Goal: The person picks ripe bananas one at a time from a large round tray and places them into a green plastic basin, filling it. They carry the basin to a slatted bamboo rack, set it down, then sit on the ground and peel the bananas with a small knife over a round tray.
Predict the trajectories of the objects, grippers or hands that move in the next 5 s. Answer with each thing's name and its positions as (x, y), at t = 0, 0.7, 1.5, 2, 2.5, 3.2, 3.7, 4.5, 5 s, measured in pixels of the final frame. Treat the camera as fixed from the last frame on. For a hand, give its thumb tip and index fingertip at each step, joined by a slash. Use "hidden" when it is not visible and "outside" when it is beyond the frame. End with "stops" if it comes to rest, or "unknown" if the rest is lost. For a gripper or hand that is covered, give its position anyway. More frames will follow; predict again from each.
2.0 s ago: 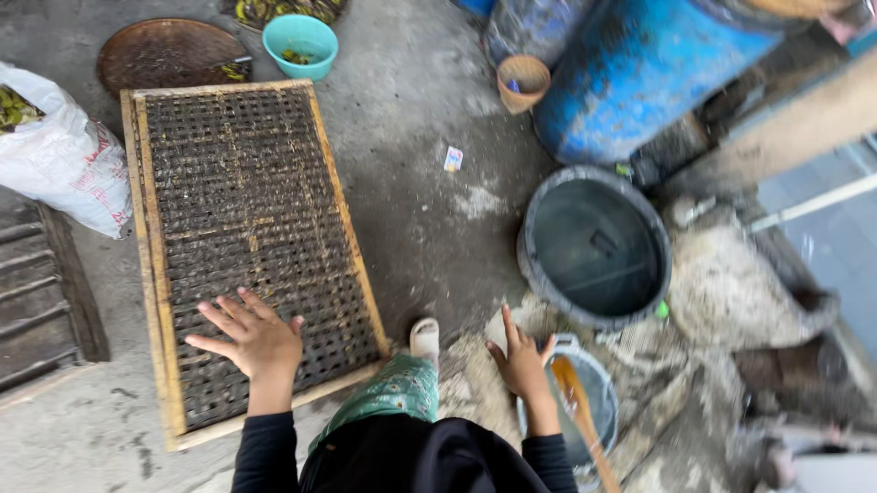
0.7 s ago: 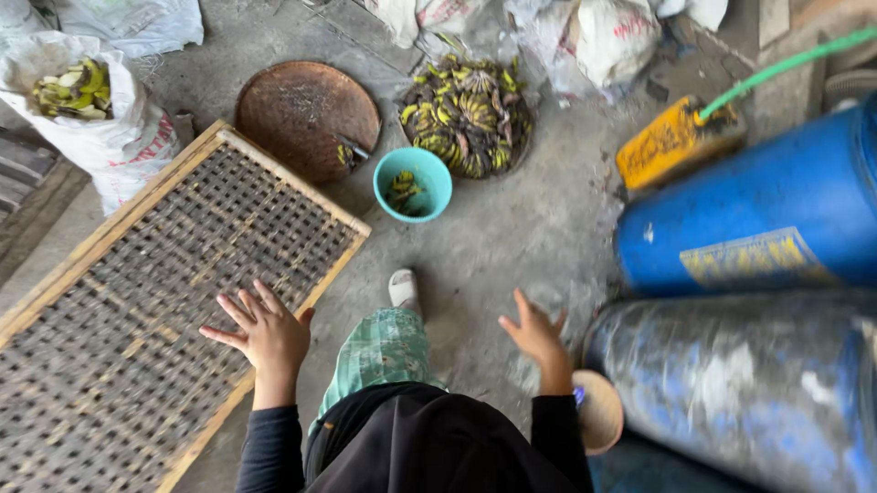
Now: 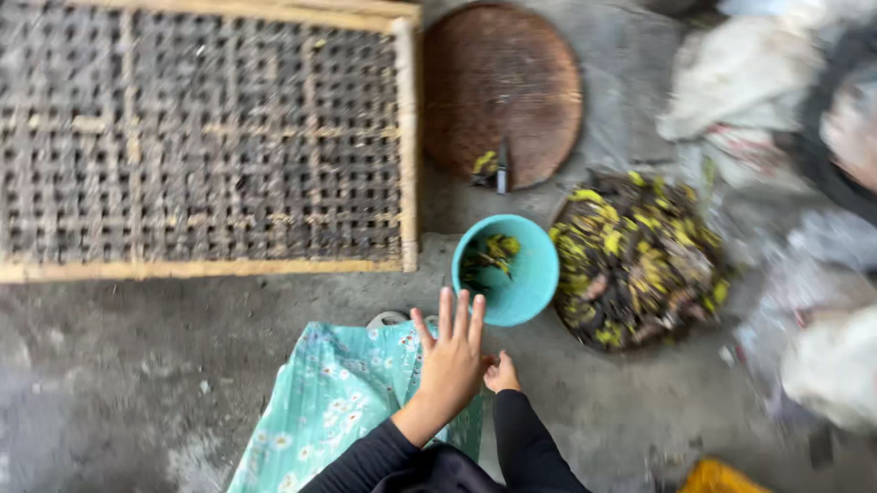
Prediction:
green plastic basin: (506, 270) (496, 259) outside outside (541, 84) (532, 264) (499, 252) (512, 259) (512, 259)
clump of banana peels: (489, 257) (495, 276) outside outside outside hidden hidden hidden hidden
left hand: (493, 355)/(477, 296) (405, 327)/(365, 283) (259, 221)/(206, 196) (258, 228)/(206, 207) (290, 236)/(238, 210) (473, 283)/(434, 258) (487, 270)/(459, 245) (508, 250)/(499, 219) (510, 253)/(502, 223)
right hand: (497, 332)/(489, 342) (543, 250)/(548, 249) outside outside (625, 135)/(633, 125) (551, 296)/(558, 293) (523, 273)/(527, 269) (627, 253)/(659, 241) (658, 232)/(669, 227)

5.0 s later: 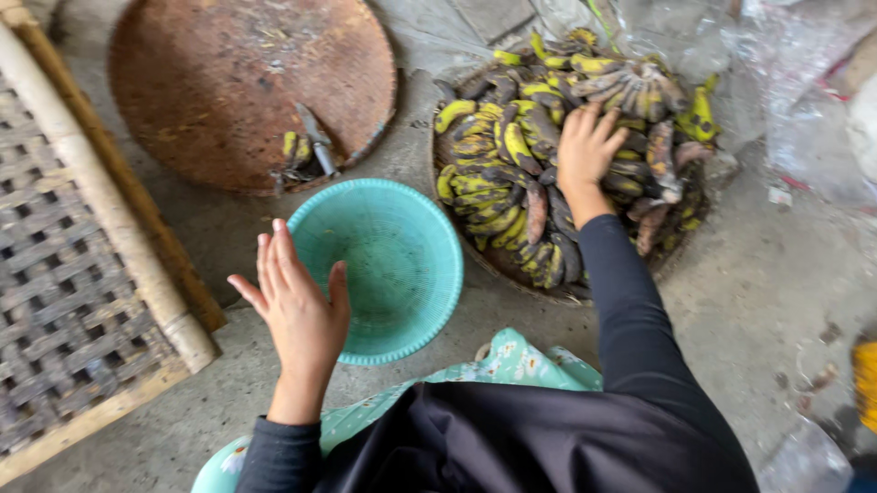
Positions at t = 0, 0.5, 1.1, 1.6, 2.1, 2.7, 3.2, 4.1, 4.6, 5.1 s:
woven bamboo rack: (79, 267) (79, 267) (79, 267) (79, 267) (79, 267) (79, 267) (79, 267) (79, 267) (79, 267) outside
dark yellow-streaked banana bunch: (603, 151) (600, 117) (354, 256) (393, 268) stops
grey-yellow fan-shaped banana bunch: (633, 88) (633, 88) (633, 88) (613, 101) (511, 155) (344, 290) stops
single grey-black banana: hidden hidden hidden hidden hidden hidden hidden (334, 202) (47, 291) (15, 250)
left hand: (341, 266)/(276, 229) (324, 253)/(260, 217) (282, 249)/(203, 217) (346, 244)/(285, 204) (307, 211)/(233, 182) (306, 227)/(238, 192) (353, 236)/(293, 192) (345, 212)/(278, 174) (110, 335)/(115, 377) (148, 333)/(137, 337)
right hand: (577, 122)/(585, 106) (628, 146)/(625, 104) (371, 256)/(331, 230) (596, 156)/(624, 92) (543, 151)/(540, 142) (484, 171)/(486, 146) (500, 183)/(499, 166) (322, 216)/(313, 202) (450, 124)/(451, 100) (679, 182)/(688, 176)

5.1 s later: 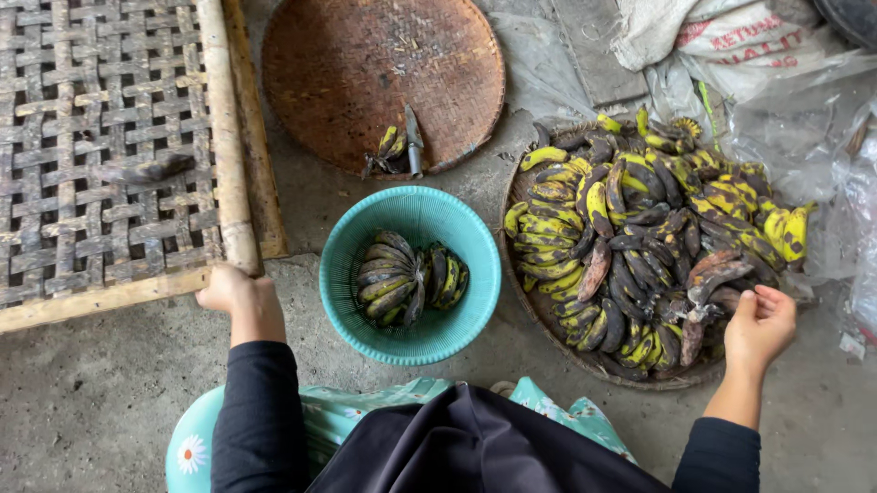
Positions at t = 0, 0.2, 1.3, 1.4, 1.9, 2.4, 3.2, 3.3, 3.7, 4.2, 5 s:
woven bamboo rack: (116, 157) (115, 144) (128, 182) stops
reddish-brown banana bunch: (713, 288) (713, 288) (720, 286) (721, 288) (719, 289) (574, 293) (421, 248) stops
small yellow-green banana bunch: (389, 149) (389, 149) (389, 149) (389, 149) (389, 149) (389, 149) (388, 152) (391, 153) (379, 149) (374, 185) (324, 211)
left hand: (215, 260)/(203, 260) (161, 257)/(179, 243) (217, 207)/(174, 226) (218, 191)/(179, 185) (255, 221)/(251, 201) (264, 196)/(266, 180) (279, 184)/(281, 173) (275, 187)/(278, 176) (327, 172)/(288, 151) (399, 217)/(394, 185) (335, 237)/(351, 206)
right hand: (748, 291)/(759, 289) (748, 302)/(758, 299) (713, 309)/(750, 313) (696, 313)/(710, 317) (674, 319)/(724, 310) (604, 291)/(607, 264) (393, 174)/(390, 149) (388, 180)/(384, 148) (399, 144)/(394, 132) (401, 188)/(393, 164) (352, 151)/(331, 154)

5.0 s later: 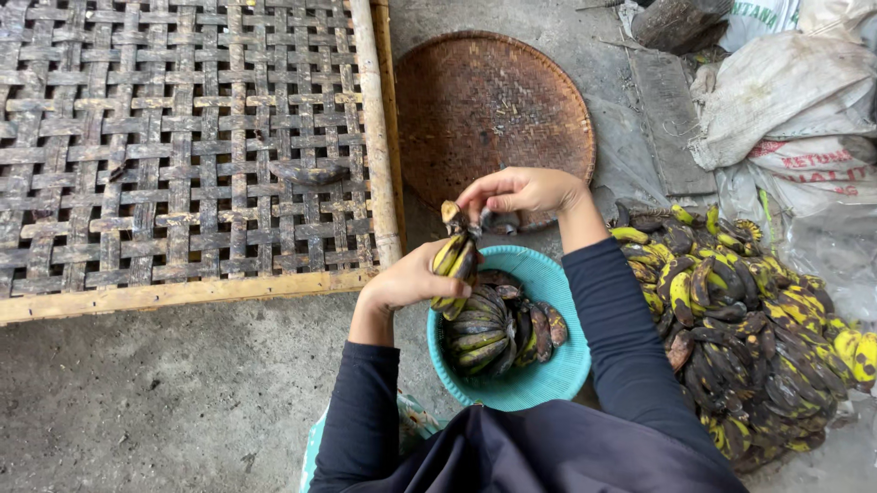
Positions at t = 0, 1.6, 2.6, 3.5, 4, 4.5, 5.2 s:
small yellow-green banana bunch: (454, 264) (345, 227) (318, 209) stops
single black banana: hidden hidden hidden hidden (665, 311) (499, 276) (474, 292)
left hand: (468, 293)/(479, 264) (323, 202)/(339, 207) (587, 319)/(601, 312) (529, 291)/(524, 278) (544, 306)/(550, 257) (502, 290)/(481, 284) (502, 275)/(501, 254)
right hand: (488, 214)/(464, 212) outside (682, 333)/(708, 325) (655, 354)/(677, 318) (642, 316)/(649, 302) (505, 267)/(501, 256) (714, 301)/(723, 298)

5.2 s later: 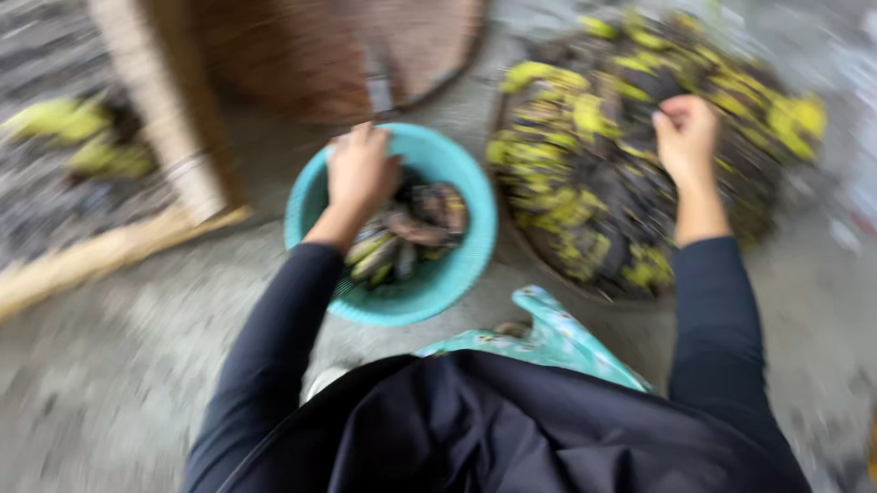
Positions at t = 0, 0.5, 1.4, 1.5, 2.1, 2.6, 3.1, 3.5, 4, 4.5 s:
single black banana: (356, 194) (346, 210) stops
blackened banana bunch: (633, 192) (633, 192) (633, 192) (633, 192) (644, 202) (637, 198) (640, 204) (624, 214) (466, 185) (418, 218)
left hand: (397, 157)/(385, 132) (393, 172)/(386, 155) (391, 170)/(384, 154) (394, 169)/(387, 152) (544, 233)/(536, 213) (608, 227)/(570, 222) (613, 230)/(591, 227) (621, 245)/(616, 225) (451, 197)/(429, 181) (488, 205)/(475, 153)
right hand: (653, 109)/(663, 101) (644, 177)/(654, 169) (635, 170)/(664, 141) (628, 185)/(687, 146) (637, 183)/(665, 173) (630, 190)/(648, 184) (627, 203)/(634, 191) (614, 229)/(625, 186) (474, 166)/(462, 163) (641, 147)/(668, 120)

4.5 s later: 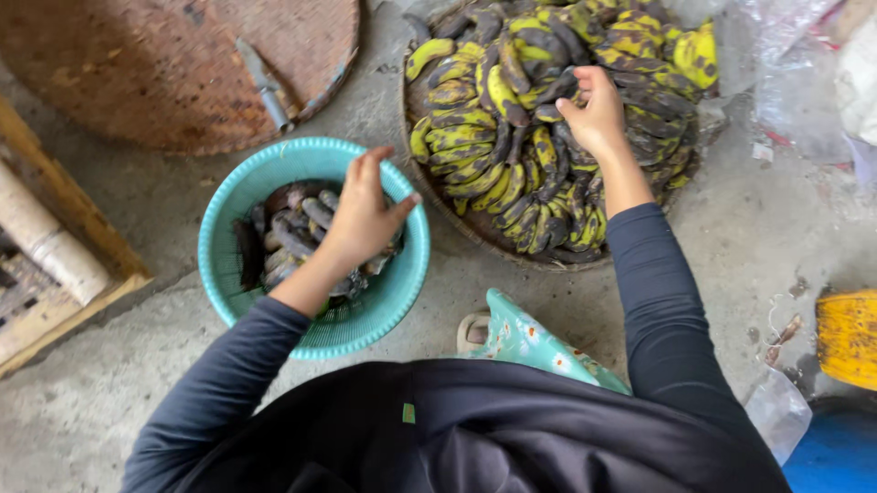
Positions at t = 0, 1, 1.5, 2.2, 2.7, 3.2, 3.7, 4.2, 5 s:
brown-yellow loose bananas: (506, 82) (505, 91) (454, 177) (320, 313) stops
dark mottled banana cluster: hidden hidden hidden hidden (539, 122) (532, 140) (539, 139) (483, 140) (282, 203)
left hand: (415, 199)/(387, 148) (426, 198)/(411, 167) (367, 141)/(360, 129) (376, 155)/(357, 131) (519, 176)/(499, 130) (503, 147)/(489, 116) (504, 152)/(491, 132) (445, 196)/(423, 150) (394, 200)/(379, 148)
right hand: (556, 103)/(576, 70) (497, 87)/(494, 62) (447, 143)/(438, 117) (508, 118)/(539, 86) (553, 116)/(543, 82) (539, 128)/(537, 118) (546, 128)/(534, 120) (493, 123)/(504, 91) (574, 89)/(606, 45)

